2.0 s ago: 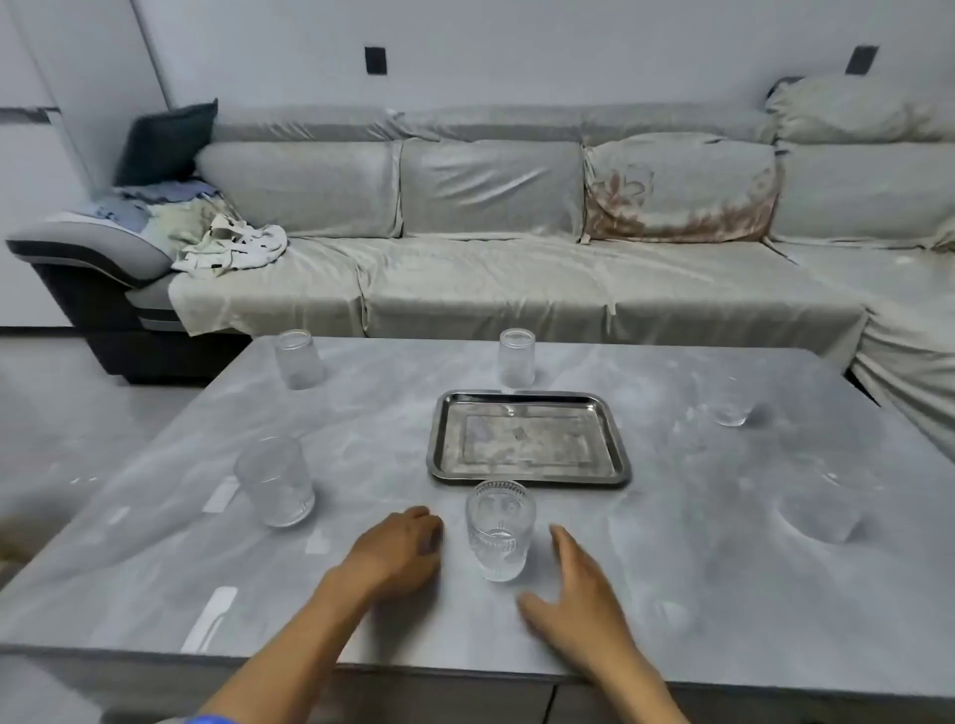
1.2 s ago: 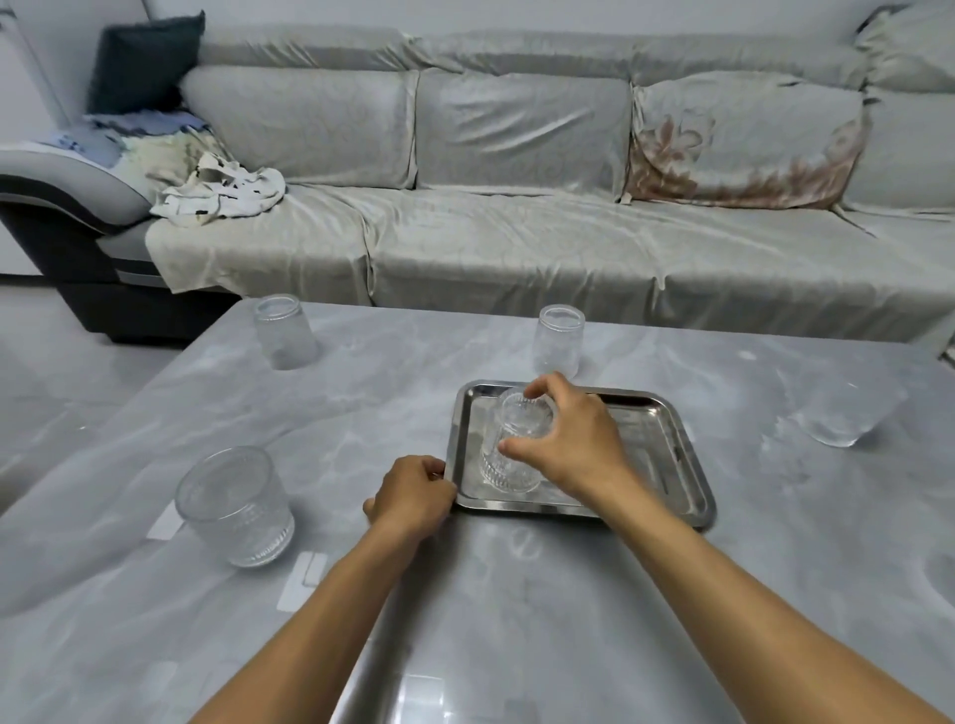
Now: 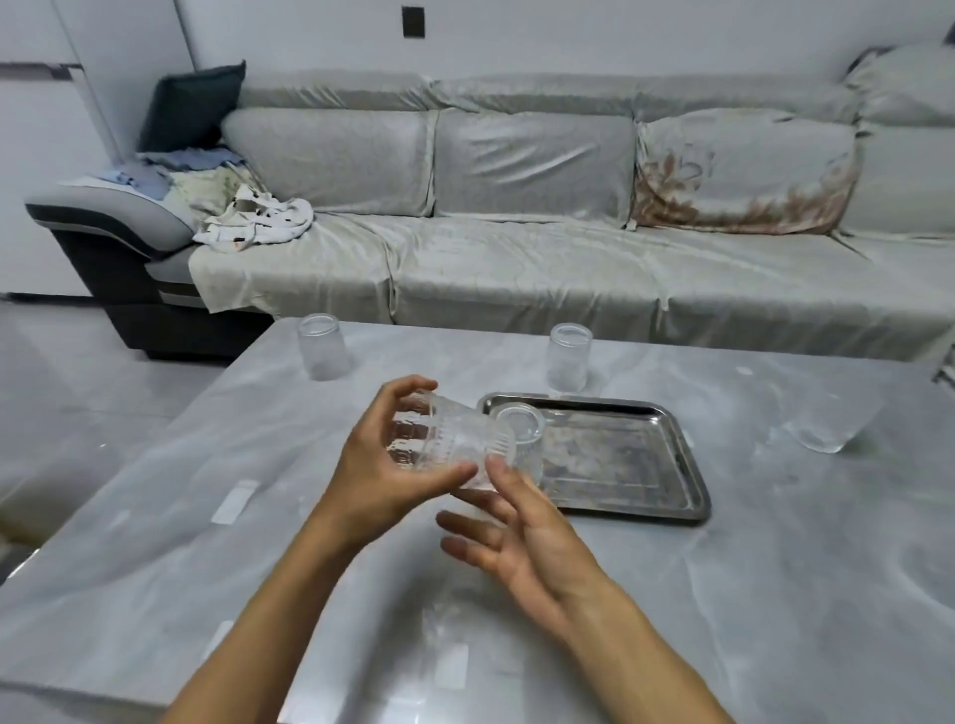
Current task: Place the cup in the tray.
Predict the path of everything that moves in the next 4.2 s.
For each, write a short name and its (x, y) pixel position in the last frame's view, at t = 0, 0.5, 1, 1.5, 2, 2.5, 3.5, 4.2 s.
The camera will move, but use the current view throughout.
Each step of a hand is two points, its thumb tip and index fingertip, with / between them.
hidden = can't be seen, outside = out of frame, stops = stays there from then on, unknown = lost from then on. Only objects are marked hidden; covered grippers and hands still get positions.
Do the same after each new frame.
clear ribbed glass cup: (452, 439) (538, 470) (515, 439) stops
clear ribbed glass cup: (954, 558) (954, 558) (954, 558) (954, 558) (954, 558) (758, 435) (575, 393) (575, 393)
clear ribbed glass cup: (569, 357) (569, 357) (569, 357) (569, 357) (569, 357) (569, 357) (569, 357) (646, 343)
left hand: (478, 478)/(442, 392) (477, 483)/(474, 472) (477, 479)/(480, 477) (468, 435)/(466, 397) (639, 551)/(631, 496) (484, 436)/(487, 413) (465, 452)/(476, 442) (475, 453)/(486, 444)
right hand: (479, 466)/(469, 468) (512, 489)/(555, 429) (496, 469)/(522, 408) (586, 497)/(627, 440) (922, 553)/outside (704, 454)/(766, 428) (600, 370)/(609, 335) (622, 340)/(659, 319)

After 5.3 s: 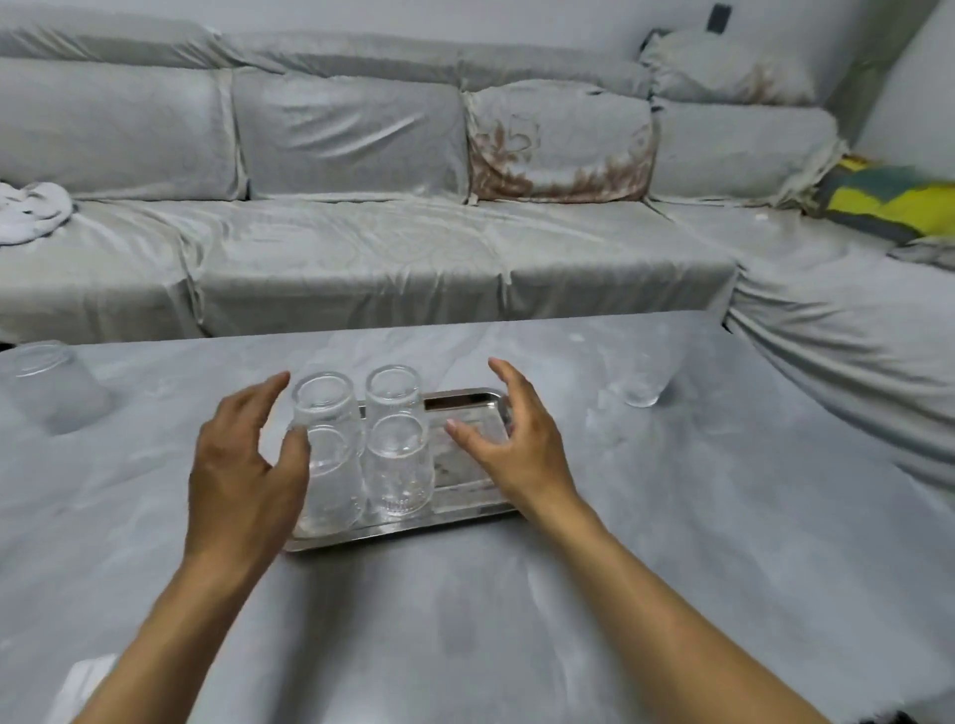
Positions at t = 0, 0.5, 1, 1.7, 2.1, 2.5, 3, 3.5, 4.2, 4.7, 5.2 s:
clear ribbed glass cup: (646, 373) (660, 369) (419, 411) (468, 344) (454, 399) stops
clear ribbed glass cup: (52, 387) (52, 387) (52, 387) (52, 387) (52, 387) (52, 387) (52, 387) (54, 390) (382, 464) (485, 427) (465, 450)
left hand: (317, 440)/(305, 380) (445, 465)/(449, 413) (476, 443)/(394, 361) (419, 451)/(343, 332) (419, 512)/(345, 382) (400, 506)/(353, 381) (85, 429)/(41, 340) (86, 376)/(20, 360) (419, 498)/(396, 381) (280, 536)/(286, 531) (284, 537)/(297, 522)
right hand: (462, 420)/(502, 360) (655, 391)/(650, 364) (461, 367)/(455, 345) (432, 361)/(471, 303) (428, 410)/(446, 366) (413, 399)/(435, 357) (97, 696)/(116, 528) (101, 691)/(138, 530) (337, 524)/(361, 407) (458, 441)/(486, 383) (437, 480)/(458, 402)

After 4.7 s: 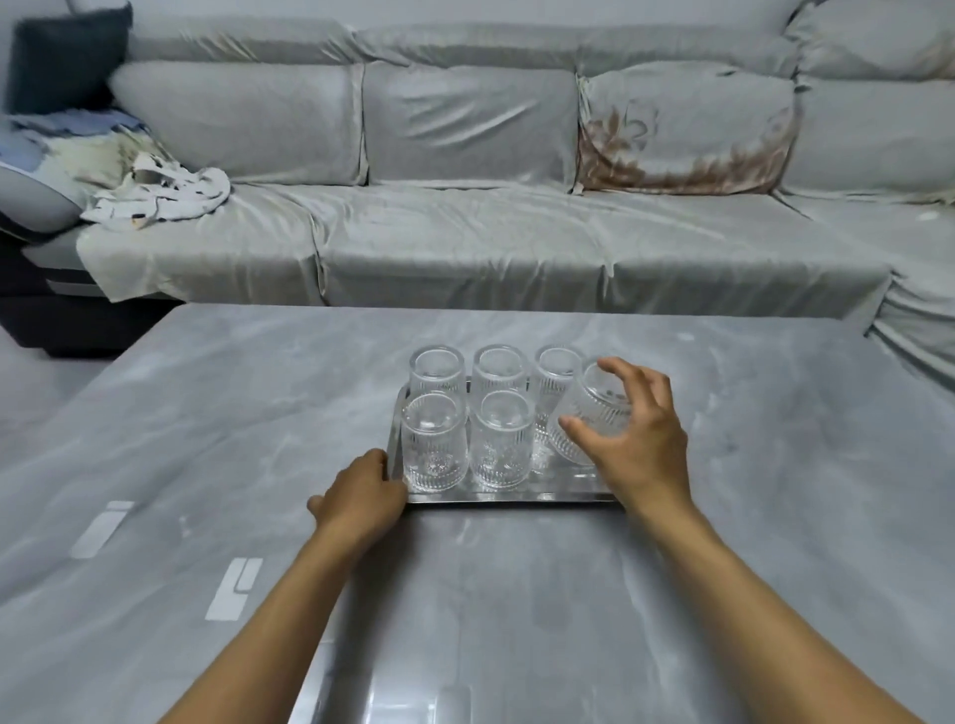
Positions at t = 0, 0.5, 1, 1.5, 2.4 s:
clear ribbed glass cup: (591, 412) (566, 433) stops
left hand: (390, 486)/(395, 484) (394, 488)/(404, 477) (418, 487)/(422, 387) (420, 483)/(420, 385) (426, 390)/(426, 342)
right hand: (563, 422)/(597, 369) (535, 459)/(562, 386) (593, 479)/(574, 383) (590, 479)/(572, 383) (508, 366)/(508, 337)

